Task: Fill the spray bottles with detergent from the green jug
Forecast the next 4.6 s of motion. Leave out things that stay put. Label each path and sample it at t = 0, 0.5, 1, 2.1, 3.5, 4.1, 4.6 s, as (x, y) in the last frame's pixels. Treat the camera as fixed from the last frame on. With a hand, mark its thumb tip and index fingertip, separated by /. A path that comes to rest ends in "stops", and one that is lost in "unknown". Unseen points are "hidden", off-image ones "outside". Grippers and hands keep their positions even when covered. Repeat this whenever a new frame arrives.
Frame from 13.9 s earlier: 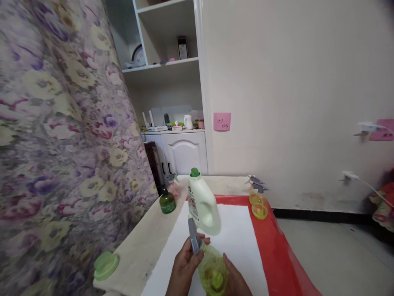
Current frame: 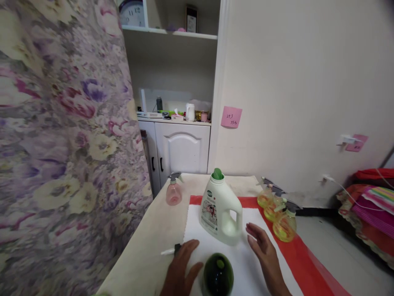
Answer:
pale green detergent jug: (220, 210) (220, 209) (220, 209) (275, 253) (277, 258) stops
dark green round bottle: (219, 275) (220, 268) hidden (215, 263) stops
left hand: (193, 260)/(194, 244) (221, 280)/(218, 248) unknown
right hand: (250, 242)/(249, 230) (232, 211)/(234, 217) (231, 207)/(237, 219) (283, 252)/(286, 258) (279, 259)/(286, 256) (279, 256)/(285, 253) (279, 255)/(286, 253)

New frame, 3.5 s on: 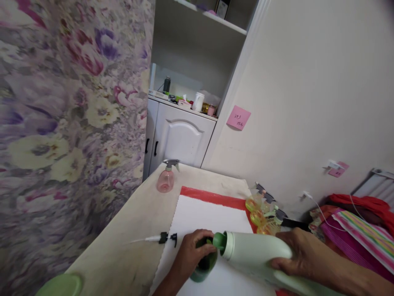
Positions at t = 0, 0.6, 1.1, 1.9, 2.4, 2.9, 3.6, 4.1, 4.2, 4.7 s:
right hand: (273, 261)/(277, 259) (273, 258)/(278, 256) (275, 258)/(280, 257) (274, 255)/(281, 253) (274, 255)/(282, 254) (272, 254)/(278, 250) stops

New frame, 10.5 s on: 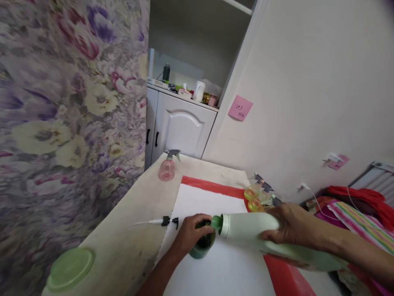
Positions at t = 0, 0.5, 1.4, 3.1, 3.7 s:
pale green detergent jug: (265, 237) (268, 245) (216, 191) stops
dark green round bottle: (202, 240) (203, 240) (202, 234) hidden (225, 259)
black pump head with tube: (166, 220) (166, 220) (166, 220) (169, 223) (183, 213)
left hand: (212, 229)/(215, 222) (210, 229)/(214, 221) (204, 254)/(205, 217) (171, 230)/(173, 217) (185, 220)/(186, 211)
right hand: (266, 235)/(272, 232) (268, 227)/(272, 235) (228, 193)/(228, 203) unknown

